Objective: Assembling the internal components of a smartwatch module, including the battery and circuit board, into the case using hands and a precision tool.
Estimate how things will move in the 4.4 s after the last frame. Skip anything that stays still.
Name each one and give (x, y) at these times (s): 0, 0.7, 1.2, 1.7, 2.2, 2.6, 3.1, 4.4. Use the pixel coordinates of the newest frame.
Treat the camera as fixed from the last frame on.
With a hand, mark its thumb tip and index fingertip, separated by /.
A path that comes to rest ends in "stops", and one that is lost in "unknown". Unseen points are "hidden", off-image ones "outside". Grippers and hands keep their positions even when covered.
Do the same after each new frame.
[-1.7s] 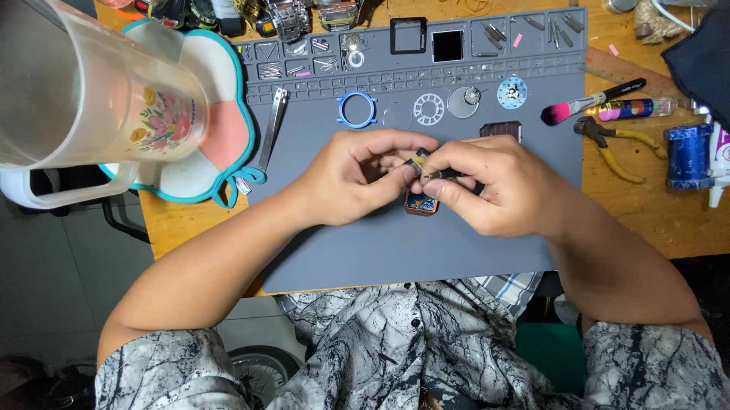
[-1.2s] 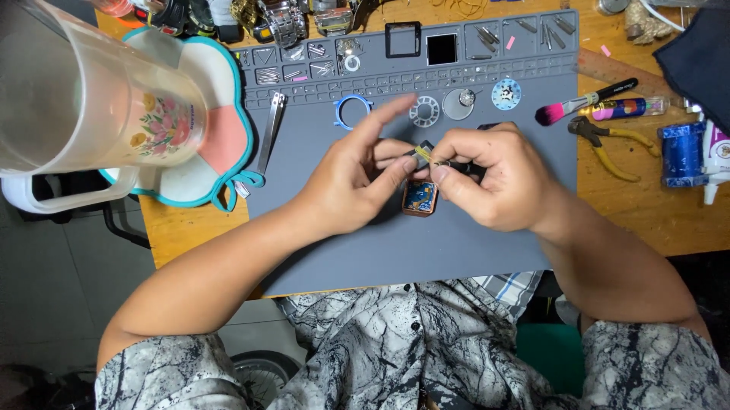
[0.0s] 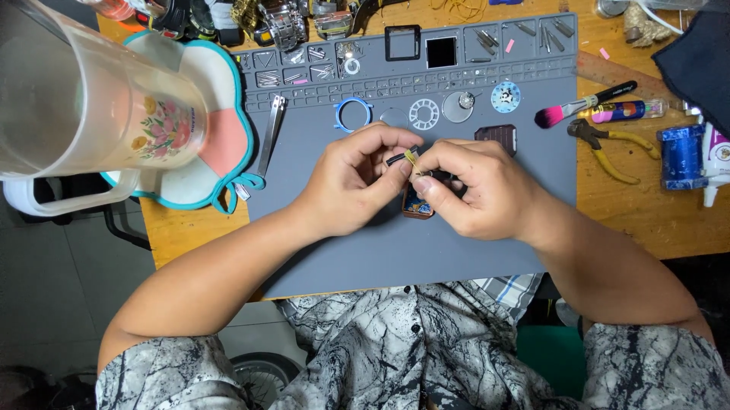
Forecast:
small silver battery: (404, 158) (411, 175) (413, 172) (405, 152) (405, 143) (414, 144) (424, 166) (416, 150)
small black plastic frame: (396, 159) (401, 170) (405, 165) (397, 145) hidden hidden hidden hidden
yellow rubber band: (409, 156) (418, 174) (418, 172) (409, 152) (405, 143) (414, 144) (425, 168) (422, 147)
black precision screwdriver: (445, 178) (473, 171) (464, 161) (494, 158) hidden hidden hidden (571, 186)
left hand: (404, 161)/(418, 143) (408, 171)/(424, 163) (407, 174)/(425, 150) (398, 157)/(412, 135) (396, 147)/(401, 138) (396, 151)/(400, 147) (408, 167)/(417, 164) (401, 157)/(398, 139)
right hand: (419, 174)/(415, 182) (433, 169)/(429, 189) (441, 161)/(435, 170) (456, 149)/(443, 141) (497, 174)/(491, 168) (489, 148)/(499, 126) (441, 166)/(421, 148) (427, 157)/(433, 135)

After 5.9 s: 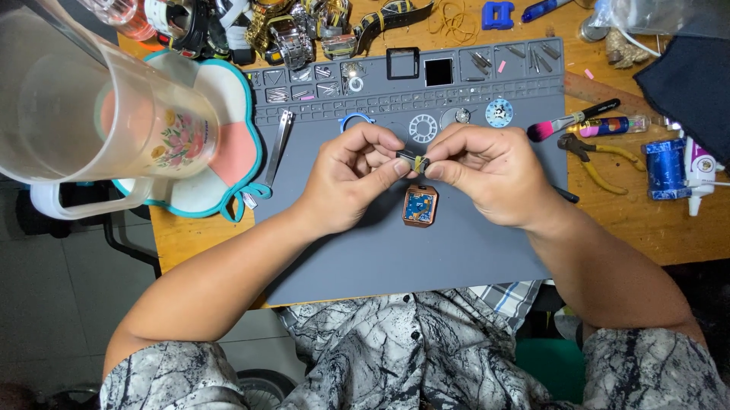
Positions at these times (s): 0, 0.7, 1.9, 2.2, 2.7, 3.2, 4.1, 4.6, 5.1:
small silver battery: (413, 163) (412, 170) (420, 202) (412, 172) (399, 147) (404, 155) (398, 142) (404, 137) (410, 140)
small black plastic frame: (406, 156) hidden hidden (405, 163) (395, 136) (404, 148) (398, 133) (402, 135) (410, 133)
yellow rubber band: (419, 164) (417, 173) (422, 207) (421, 177) (426, 152) (510, 67) hidden hidden hidden
left hand: (404, 166)/(401, 149) (405, 168)/(406, 155) (409, 198)/(417, 183) (401, 171)/(403, 152) (389, 148)/(395, 127) (396, 159)/(401, 140) (385, 148)/(390, 126) (381, 145)/(393, 124) (395, 149)/(395, 123)
right hand: (424, 166)/(424, 161) (426, 172)/(428, 175) (429, 197)/(436, 205) (443, 171)/(447, 182) (454, 148)/(460, 159) (541, 65)/(536, 71) (466, 50)/(477, 68) (414, 135)/(412, 127) (422, 149)/(424, 122)

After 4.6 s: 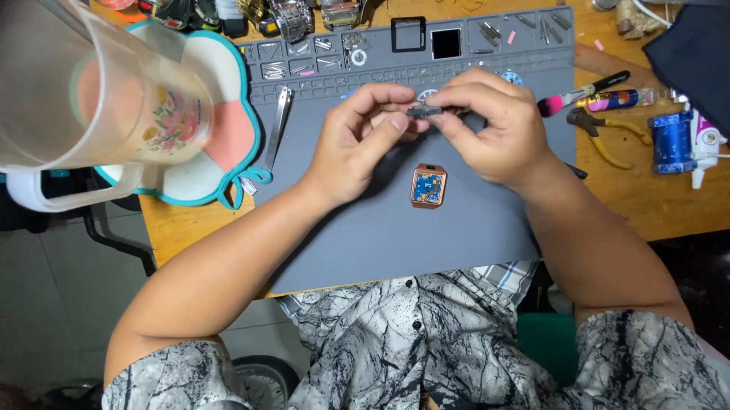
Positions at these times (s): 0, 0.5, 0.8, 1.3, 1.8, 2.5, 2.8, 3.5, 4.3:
copper smartwatch case with circuit board: (428, 186) (428, 186) (428, 186) (428, 186) (428, 186) (428, 186) (428, 186) (430, 176) (444, 150)
small silver battery: (424, 112) (430, 119) (426, 137) (421, 129) (423, 131) (453, 157) (456, 148) hidden hidden
small black plastic frame: (422, 109) (429, 112) (425, 130) (418, 124) (415, 125) hidden hidden hidden hidden
left hand: (401, 120)/(411, 97) (414, 125)/(414, 96) (412, 131)/(426, 129) (409, 125)/(416, 121) (409, 125)/(419, 118) (408, 148)/(433, 133) (396, 147)/(409, 131) (381, 139)/(418, 108) (431, 170)/(435, 99)
right hand: (435, 109)/(433, 100) (439, 125)/(443, 95) (441, 137)/(437, 119) (439, 123)/(444, 117) (437, 128)/(444, 124) (462, 144)/(452, 149) (466, 133)/(455, 134) (426, 186)/(422, 149) (467, 114)/(445, 116)

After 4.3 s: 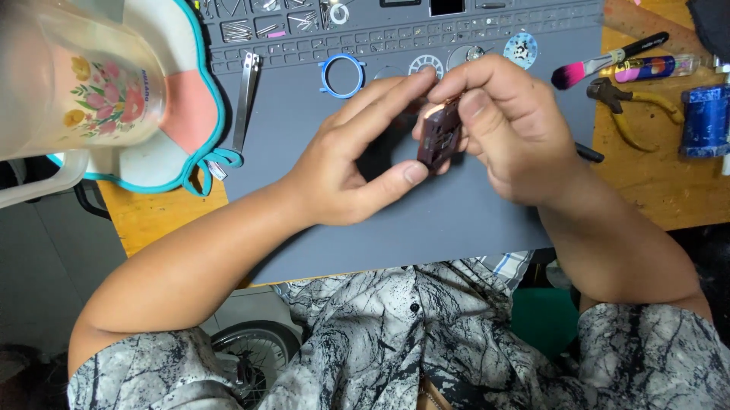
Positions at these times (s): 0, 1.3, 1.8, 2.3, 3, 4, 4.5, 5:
copper smartwatch case with circuit board: (439, 134) (436, 186) (433, 189) (431, 181) (434, 176) (430, 173) stops
black precision screwdriver: (589, 153) (561, 103) (561, 48) hidden hidden hidden (567, 83) (533, 114)
left hand: (419, 167)/(425, 78) (431, 195)/(452, 155) (429, 195)/(447, 156) (425, 211)/(442, 149) (431, 210)/(443, 140) (427, 204)/(433, 135) (423, 146)/(427, 94) (403, 117)/(405, 109)
right hand: (466, 97)/(439, 97) (563, 117)/(559, 110) (560, 55)/(561, 50) outside outside outside (498, 49)/(529, 27) (502, 97)/(493, 52)

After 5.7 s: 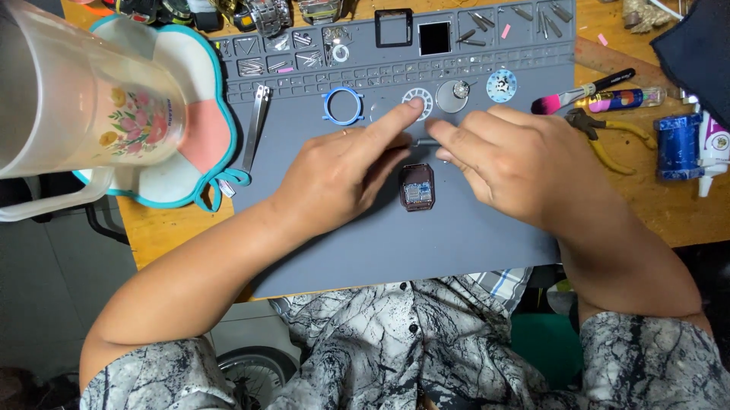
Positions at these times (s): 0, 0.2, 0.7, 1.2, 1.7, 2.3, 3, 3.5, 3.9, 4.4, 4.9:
left hand: (404, 156)/(411, 111) (402, 151)/(413, 110) (408, 158)/(419, 117) (405, 155)/(416, 117) (404, 153)/(416, 122) (407, 157)/(415, 123) (403, 154)/(413, 149) (405, 155)/(419, 144) (394, 138)/(413, 129) (343, 110)/(365, 113) (386, 141)/(412, 106)
right hand: (448, 144)/(436, 127) (450, 142)/(438, 129) (440, 154)/(433, 141) (445, 150)/(437, 134) (446, 149)/(439, 134) (447, 152)/(441, 139) (450, 148)/(443, 138) (443, 155)/(447, 145) (437, 159)/(436, 141) (451, 142)/(443, 127) (455, 135)/(445, 130)

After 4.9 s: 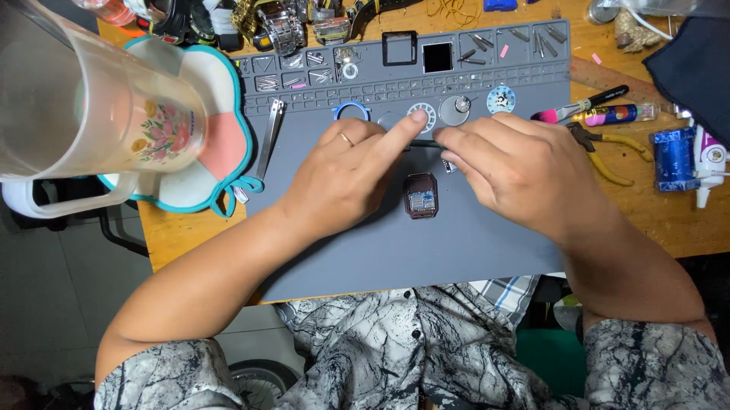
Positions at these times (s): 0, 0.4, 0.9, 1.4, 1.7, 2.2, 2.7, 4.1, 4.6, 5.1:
copper smartwatch case with circuit board: (421, 196) (421, 196) (421, 196) (421, 196) (421, 196) (421, 196) (421, 196) (422, 206) (405, 171) (405, 166)
black precision screwdriver: (427, 143) (428, 150) (431, 155) (424, 155) (429, 161) (430, 171) (429, 159) (586, 139) (487, 132) (476, 141)
left hand: (389, 151)/(413, 119) (394, 151)/(424, 122) (399, 155)/(429, 130) (390, 153)/(424, 128) (397, 157)/(428, 134) (398, 163)/(435, 140) (386, 157)/(428, 131) (420, 217)/(411, 189) (408, 203)/(393, 161) (408, 189)/(394, 164)
right hand: (453, 145)/(444, 140) (451, 150)/(441, 145) (458, 156)/(443, 147) (462, 157)/(436, 147) (456, 163)/(449, 158) (445, 168)/(453, 163) (444, 166)/(445, 150) (544, 138)/(571, 105) (463, 141)/(461, 128) (450, 154)/(450, 132)

